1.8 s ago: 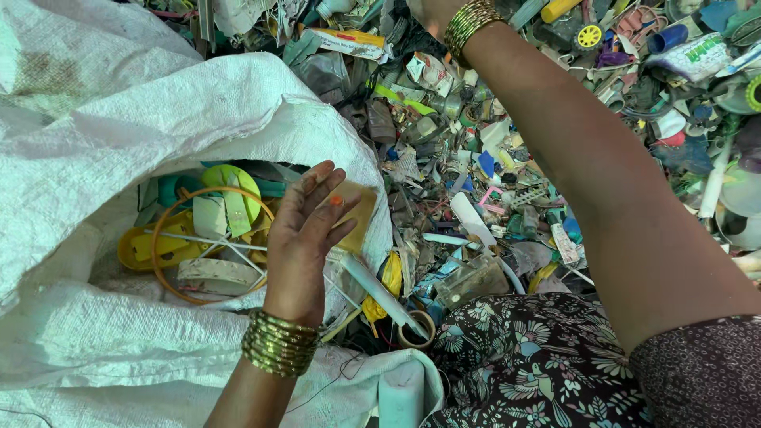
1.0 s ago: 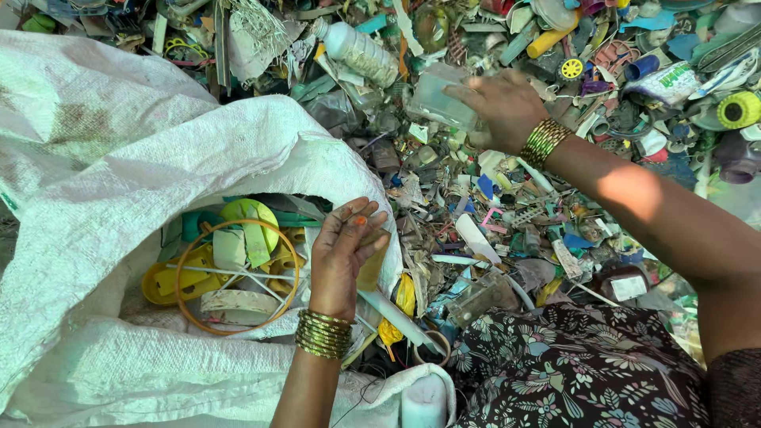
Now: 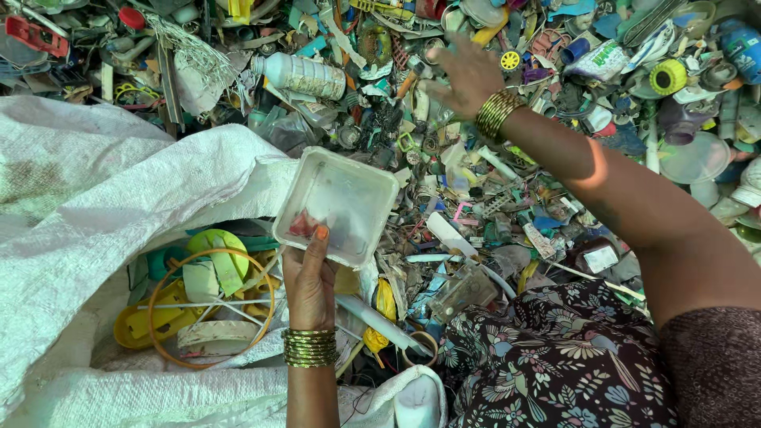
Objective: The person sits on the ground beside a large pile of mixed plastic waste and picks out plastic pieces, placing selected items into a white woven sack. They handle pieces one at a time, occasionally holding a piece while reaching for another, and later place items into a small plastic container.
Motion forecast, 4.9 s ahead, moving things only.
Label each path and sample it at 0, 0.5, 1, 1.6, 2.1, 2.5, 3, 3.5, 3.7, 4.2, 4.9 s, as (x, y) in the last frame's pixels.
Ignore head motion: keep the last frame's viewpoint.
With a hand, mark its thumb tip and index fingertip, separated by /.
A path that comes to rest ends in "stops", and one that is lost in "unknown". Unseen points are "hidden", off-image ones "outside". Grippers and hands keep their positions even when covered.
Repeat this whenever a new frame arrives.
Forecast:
clear square plastic container: (337, 206) (344, 200) (344, 201) (306, 254) (293, 262) (293, 263) (307, 236) (302, 241) (304, 242) (310, 235) (304, 244)
round translucent lid: (483, 10) (452, 25) (342, 199) (309, 246) (301, 253) (302, 254) (306, 240) (311, 240) (313, 241) (312, 236) (315, 242)
whitish bottle with light blue top: (304, 76) (304, 76) (304, 76) (355, 99) (468, 190) stops
dirty clear broken plastic piece: hidden hidden hidden hidden hidden (397, 174) (309, 142) (301, 239) (303, 239) (306, 233) (303, 240)
short whitish plastic ring: hidden hidden hidden hidden hidden hidden hidden hidden (406, 160) (351, 132) (204, 241)
left hand: (320, 233)/(308, 211) (330, 227)/(305, 209) (327, 226)/(303, 208) (297, 288)/(279, 268) (286, 298)/(271, 273) (286, 298)/(272, 273) (293, 277)/(269, 264) (288, 280)/(270, 263) (291, 282)/(269, 264) (296, 268)/(273, 259) (290, 280)/(270, 258)
right hand: (424, 93)/(428, 55) (453, 56)/(454, 16) (365, 67)/(362, 46) (369, 166)/(339, 153) (421, 152)/(414, 132) (406, 170)/(398, 160) (338, 114)/(350, 108) (398, 161)/(383, 159) (410, 164)/(395, 160) (364, 151)/(327, 123) (419, 119)/(423, 87)

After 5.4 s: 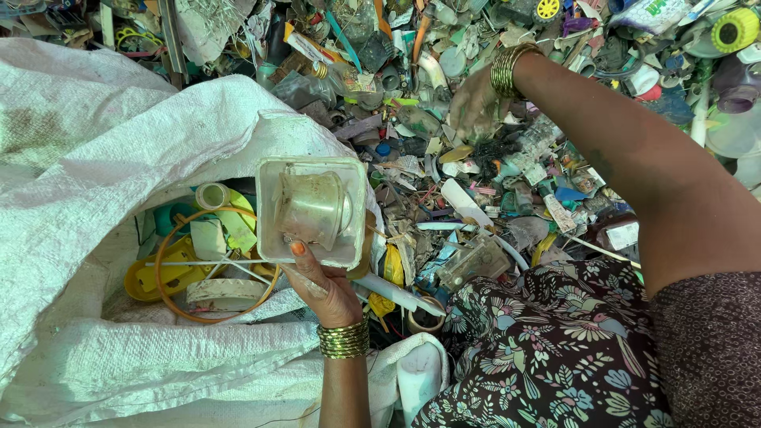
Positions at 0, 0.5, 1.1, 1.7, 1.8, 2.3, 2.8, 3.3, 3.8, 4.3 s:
clear square plastic container: (312, 212) (312, 213) (345, 181) (333, 189) (333, 189) (341, 185) (327, 215) (328, 214) (328, 215) (319, 219)
dirty clear broken plastic piece: (310, 208) (311, 208) (340, 186) (330, 186) (331, 187) (335, 184) (325, 206) (328, 206) (328, 207) (322, 211)
small translucent cup: hidden hidden (338, 164) (339, 188) (340, 190) (340, 194) (310, 226) (313, 227) (312, 227) (306, 228)
small translucent cap: hidden hidden hidden hidden (470, 67) (343, 181) (315, 212) (317, 212) (316, 212) (311, 214)
clear bottle with gold cap: (354, 83) (354, 83) (354, 83) (354, 83) (354, 83) (354, 83) (395, 119) (429, 149) hidden hidden
crumpled clear plastic cup: (303, 90) (303, 90) (303, 90) (303, 90) (303, 90) (303, 90) (303, 90) (303, 90) (351, 95) (335, 115)
flattened yellow and white tube: (310, 48) (310, 48) (310, 48) (310, 48) (310, 48) (310, 48) (290, 43) (365, 85) stops
left hand: (298, 248)/(279, 224) (299, 248)/(278, 225) (332, 208)/(298, 195) (315, 218)/(286, 203) (316, 219)/(286, 202) (323, 216)/(297, 202) (305, 245)/(285, 223) (309, 246)/(287, 223) (307, 247)/(283, 224) (304, 251)/(283, 226)
right hand: (460, 138)/(452, 131) (456, 99)/(448, 78) (399, 112)/(385, 74) (494, 63)/(495, 41) (458, 81)/(465, 64) (387, 57)/(381, 60) (312, 110)/(279, 63) (440, 162)/(443, 150) (352, 124)/(351, 45) (351, 145)/(337, 116)

